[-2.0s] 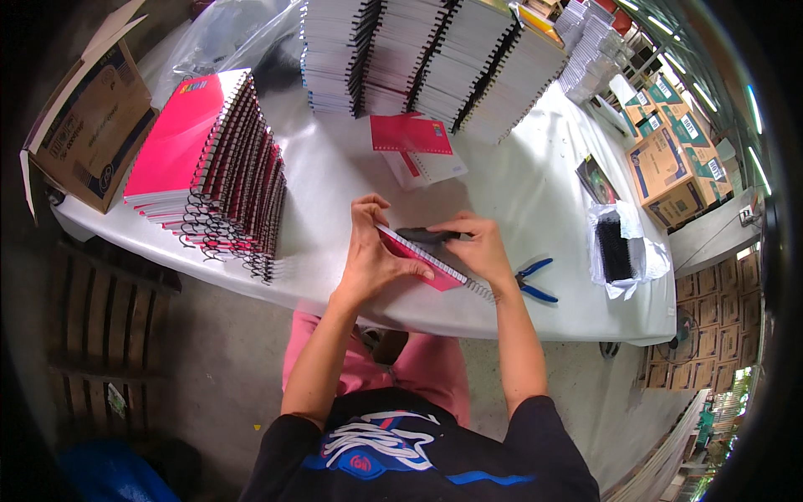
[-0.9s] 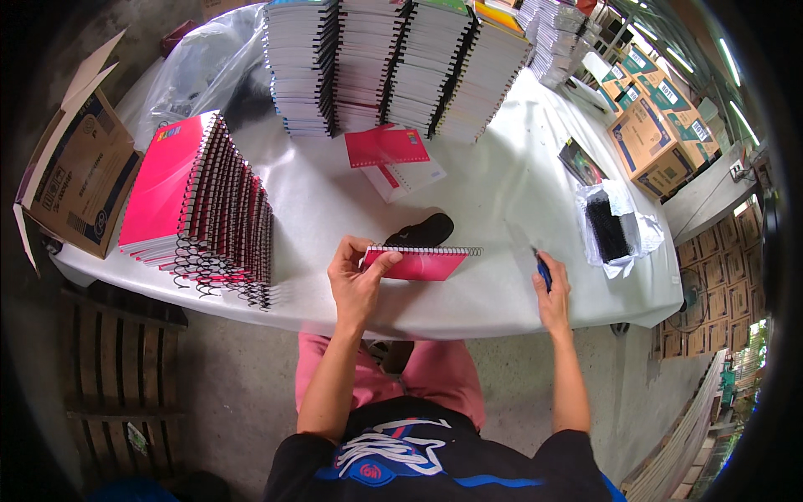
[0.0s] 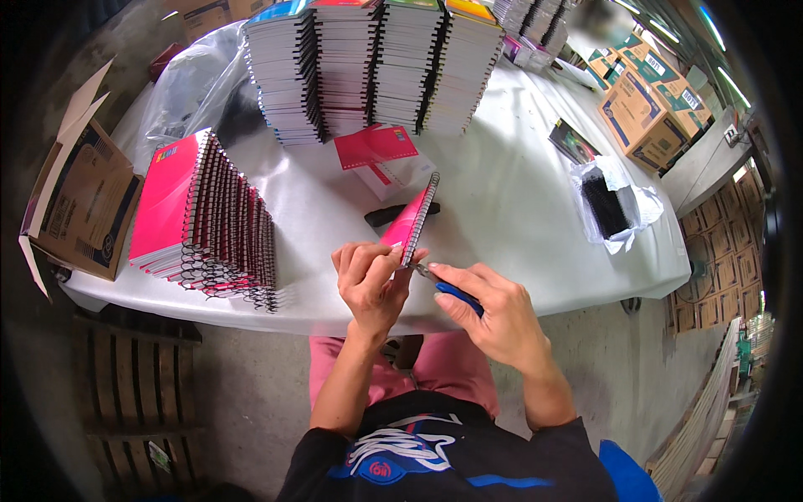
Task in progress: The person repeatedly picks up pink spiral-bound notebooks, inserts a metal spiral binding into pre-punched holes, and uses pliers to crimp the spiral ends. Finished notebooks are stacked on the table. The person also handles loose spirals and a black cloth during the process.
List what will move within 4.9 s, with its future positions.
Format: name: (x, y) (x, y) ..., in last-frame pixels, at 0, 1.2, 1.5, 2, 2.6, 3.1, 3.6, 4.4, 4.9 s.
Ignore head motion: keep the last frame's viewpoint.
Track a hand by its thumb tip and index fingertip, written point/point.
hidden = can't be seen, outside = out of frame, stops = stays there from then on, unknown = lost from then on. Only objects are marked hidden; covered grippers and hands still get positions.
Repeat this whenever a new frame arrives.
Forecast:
pink spiral notebook: (409, 226) (371, 258) (151, 207) (177, 182) (168, 189) stops
blue-handled pliers: (449, 289) (519, 255) stops
left hand: (414, 252)/(402, 253) (409, 339)/(400, 314) (177, 333)/(93, 319) (144, 218)/(135, 205) (132, 245)/(129, 207) (131, 266)/(131, 226) (127, 258)/(128, 215) (381, 368)/(355, 333) (408, 198)/(382, 169)
right hand: (440, 302)/(436, 268) (401, 264)/(371, 222) unknown

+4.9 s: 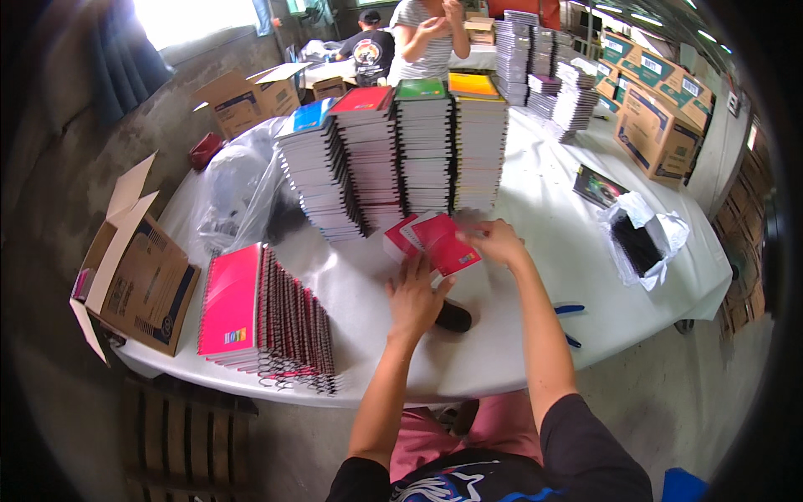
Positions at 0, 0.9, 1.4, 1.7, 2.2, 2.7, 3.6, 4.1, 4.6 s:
pink spiral notebook: (444, 245) (407, 375) (403, 376) (400, 376) (414, 362) (417, 358) stops
black cloth pad: (452, 316) (452, 316) (452, 316) (452, 316) (452, 316) (452, 316) (436, 300) (486, 360) (449, 349)
black spiral coil: hidden hidden hidden hidden (496, 319) (473, 355) (497, 366) (503, 362) (487, 369)
left hand: (453, 281)/(427, 256) (403, 378)/(429, 356) (426, 395)/(420, 343) (439, 372)/(399, 363) (451, 356)/(421, 354) (457, 356)/(427, 350) (457, 363)/(418, 353) (458, 364)/(422, 355) (454, 366)/(412, 355)
right hand: (458, 237)/(473, 227) (630, 249)/(636, 231) (620, 231)/(623, 202) (596, 243)/(600, 229) (502, 331)/(488, 319) (470, 354)/(458, 350) (460, 318)/(450, 295) (477, 353)/(468, 348) (464, 347)/(451, 343)

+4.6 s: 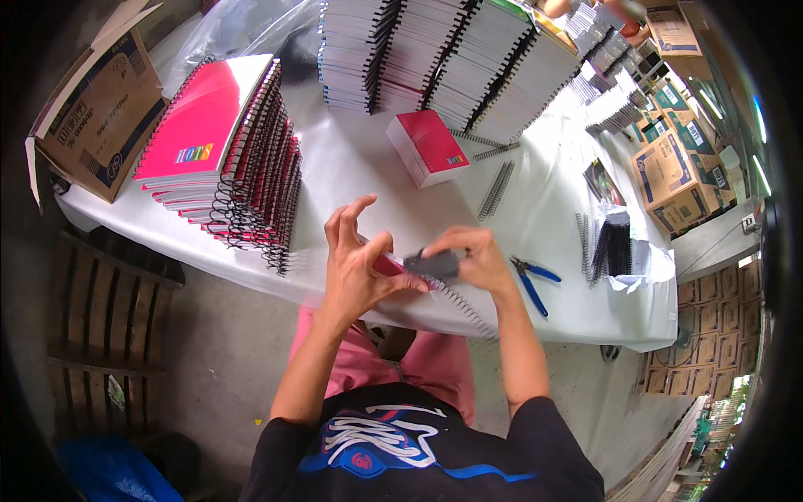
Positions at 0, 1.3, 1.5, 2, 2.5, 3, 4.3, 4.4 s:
pink spiral notebook: (390, 265) (409, 262) (410, 263) (417, 269) (409, 256) (408, 222) (335, 38) (327, 10)
black cloth pad: (433, 264) (400, 241) (403, 245) (396, 240) (397, 217) stops
blue-handled pliers: (532, 279) (532, 279) (532, 279) (532, 279) (533, 288) (465, 291) hidden hidden
black spiral coil: (459, 302) (438, 269) (442, 270) (430, 272) (417, 244) (423, 221) (297, 22) (292, 6)
left hand: (424, 286)/(383, 257) (416, 276)/(362, 224) (418, 276)/(364, 223) (420, 278)/(364, 224) (395, 248)/(332, 198) (407, 250)/(348, 214) (149, 197)/(54, 176) (105, 195)/(42, 173)
right hand: (440, 269)/(431, 259) (418, 245)/(404, 234) (414, 246)/(396, 235) (407, 245)/(391, 231) (527, 297)/(543, 274) (444, 311)/(451, 271) outside outside

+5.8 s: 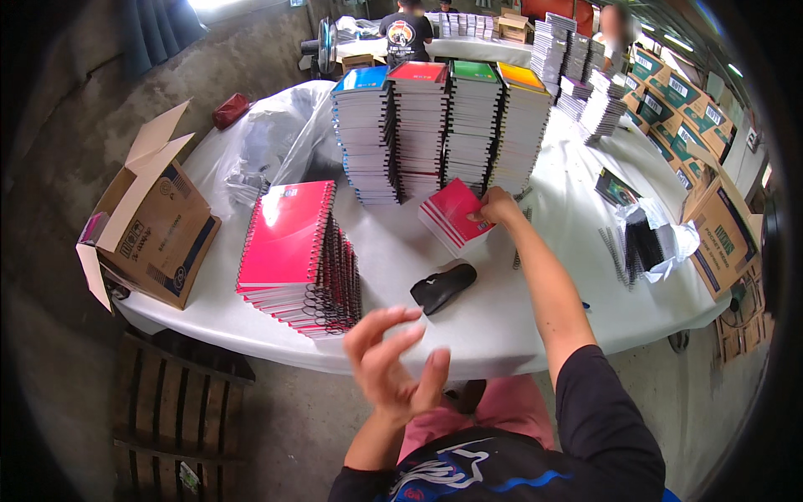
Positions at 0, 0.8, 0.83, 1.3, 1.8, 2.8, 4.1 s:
pink unbound notebook: (460, 208) (463, 329) (461, 331) (462, 341) (463, 334) (467, 329) (467, 327)
black spiral coil: hidden (482, 198) (479, 198) (489, 227) (503, 274) stops
black spiral coil: hidden hidden hidden hidden (522, 310) (589, 342) (522, 331)
left hand: (438, 347)/(406, 322) (454, 328)/(466, 322) (456, 330)/(469, 324) (492, 345)/(467, 331) (493, 328)/(467, 323) (494, 330)/(470, 317) (496, 334)/(472, 314)
right hand: (467, 222)/(483, 209) (497, 196)/(504, 190) (489, 199)/(497, 192) (552, 224)/(555, 223) (527, 302)/(520, 289) (594, 356)/(598, 341) (522, 330)/(506, 317)

